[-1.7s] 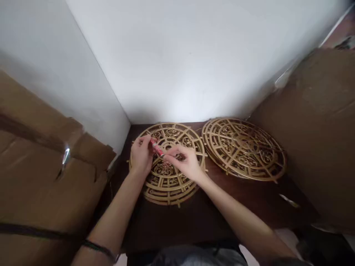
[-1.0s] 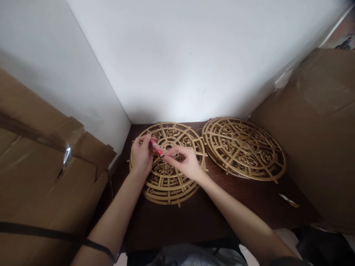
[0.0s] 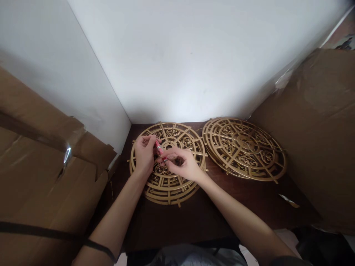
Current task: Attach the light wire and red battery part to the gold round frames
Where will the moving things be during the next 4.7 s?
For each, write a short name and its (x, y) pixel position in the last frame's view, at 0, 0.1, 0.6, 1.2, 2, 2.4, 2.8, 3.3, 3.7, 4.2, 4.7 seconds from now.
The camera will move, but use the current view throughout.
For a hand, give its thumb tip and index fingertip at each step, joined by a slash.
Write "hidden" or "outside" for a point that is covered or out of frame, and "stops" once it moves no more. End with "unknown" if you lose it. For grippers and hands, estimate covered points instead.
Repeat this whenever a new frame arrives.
red cylindrical battery: (160, 150) (160, 150) (159, 151) (162, 152) (162, 152) (162, 153) (159, 153) (157, 152) (156, 154) (158, 154) (158, 159)
thin light wire: (166, 160) (166, 160) (163, 163) (165, 165) (164, 166) (165, 166) (169, 153) (179, 139) (177, 142) (164, 149) (170, 144)
left hand: (157, 135)/(154, 139) (157, 135)/(154, 139) (158, 135)/(156, 139) (161, 137)/(158, 139) (163, 138)/(160, 139) (162, 137)/(159, 140) (158, 136)/(154, 139) (158, 136)/(154, 134) (160, 136)/(157, 133) (162, 136)/(160, 136) (165, 138)/(165, 139)
right hand: (168, 164)/(162, 159) (168, 163)/(162, 159) (165, 166)/(157, 162) (166, 168)/(158, 165) (165, 168)/(157, 167) (167, 168)/(158, 168) (171, 155)/(168, 145) (184, 139)/(197, 128) (181, 140)/(186, 135) (170, 153)/(163, 153) (172, 145)/(170, 145)

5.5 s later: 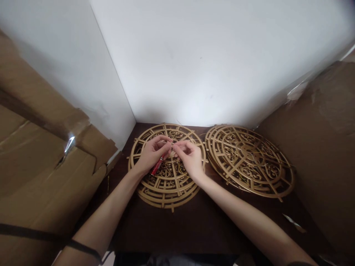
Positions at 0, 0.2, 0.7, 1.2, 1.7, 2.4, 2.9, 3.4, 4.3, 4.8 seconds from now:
red cylindrical battery: (158, 164) (158, 165) (159, 165) (159, 164) (160, 164) (159, 162) (158, 159) (168, 149) (159, 164) (156, 154)
thin light wire: (172, 146) (172, 146) (173, 145) (174, 144) (171, 146) (174, 145) (174, 144) (174, 145) (175, 143) (159, 166)
left hand: (173, 145)/(172, 142) (173, 145)/(172, 144) (173, 144)/(170, 145) (171, 143)/(169, 143) (171, 143)/(169, 143) (168, 138)/(167, 138) (167, 140)/(165, 139) (173, 146)/(173, 141) (169, 142)/(165, 143) (156, 134)/(151, 137)
right hand: (173, 146)/(174, 147) (171, 147)/(173, 148) (175, 145)/(177, 146) (176, 144)/(178, 145) (172, 146)/(174, 146) (175, 145)/(176, 145) (176, 144)/(176, 145) (175, 145)/(175, 146) (178, 143)/(176, 145) (160, 166)/(161, 170)

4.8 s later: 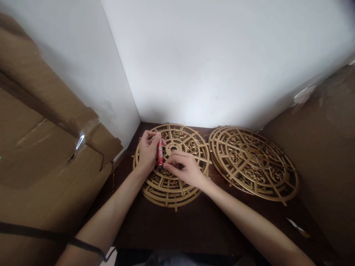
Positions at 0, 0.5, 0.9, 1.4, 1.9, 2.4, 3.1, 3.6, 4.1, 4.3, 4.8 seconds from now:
red cylindrical battery: (160, 153) (163, 153) (165, 155) (165, 159) stops
thin light wire: (164, 165) (164, 166) (166, 168) (166, 171) stops
left hand: (162, 133)/(156, 137) (163, 134)/(157, 137) (166, 136)/(158, 138) (168, 139)/(160, 140) (168, 138)/(160, 140) (169, 139)/(161, 141) (168, 139)/(161, 140) (170, 140)/(163, 141) stops
right hand: (165, 165)/(165, 169) (165, 165)/(170, 171) (169, 167)/(174, 171) (170, 169)/(174, 172) (169, 169)/(174, 172) (169, 169)/(174, 172) (168, 169)/(173, 172) (167, 170)/(161, 168) stops

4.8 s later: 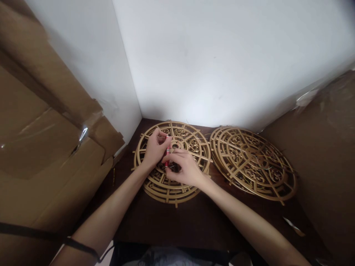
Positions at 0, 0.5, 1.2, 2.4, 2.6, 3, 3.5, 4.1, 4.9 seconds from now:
red cylindrical battery: (168, 155) (168, 155) (167, 156) (161, 159) (162, 158) (166, 155) (169, 146) (163, 160) (162, 160)
thin light wire: (168, 170) (168, 170) (167, 170) (175, 139) (174, 138) (175, 145) (179, 144) stops
left hand: (173, 137)/(166, 138) (173, 137)/(166, 138) (173, 137)/(165, 138) (174, 137)/(168, 138) (174, 137)/(168, 138) (173, 135)/(171, 131) (181, 145)/(182, 144) (177, 139)/(177, 141) (177, 140)/(176, 141)
right hand: (169, 168)/(163, 165) (169, 168)/(163, 165) (169, 167)/(163, 166) (183, 155)/(175, 141) (179, 155)/(174, 139) (180, 148)/(176, 148) (184, 148)/(181, 147) (185, 149)/(181, 140) (180, 150)/(176, 146)

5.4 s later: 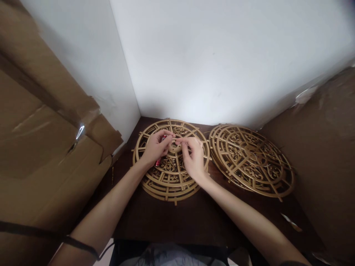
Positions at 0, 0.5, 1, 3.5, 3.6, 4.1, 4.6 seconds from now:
right hand: (185, 143)/(176, 143) (184, 144)/(176, 146) (188, 142)/(185, 138) (183, 141)/(181, 140) (182, 141)/(180, 141) (178, 145)/(175, 145) (180, 143)/(178, 145)

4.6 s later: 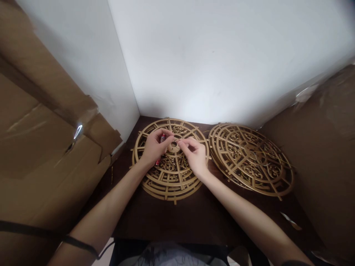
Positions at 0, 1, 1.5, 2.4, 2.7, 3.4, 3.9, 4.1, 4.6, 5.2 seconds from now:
red cylindrical battery: (160, 151) (160, 152) (160, 152) (160, 154) (160, 156) (160, 154) (160, 154) (160, 152) (163, 143) (177, 143)
left hand: (175, 137)/(173, 137) (176, 138)/(176, 136) (175, 138)/(175, 135) (178, 140)/(178, 138) (180, 142)/(181, 141) (177, 140)/(177, 139) (177, 139)/(176, 139) (175, 136)/(174, 136) (168, 131)/(164, 122) (182, 143)/(181, 136)
right hand: (180, 142)/(177, 144) (180, 142)/(174, 144) (183, 141)/(179, 142) (183, 142)/(180, 138) (183, 142)/(182, 142) (179, 140)/(178, 141) (183, 137)/(183, 139) (186, 136)/(185, 138) (184, 138)/(183, 139) (184, 138)/(182, 138)

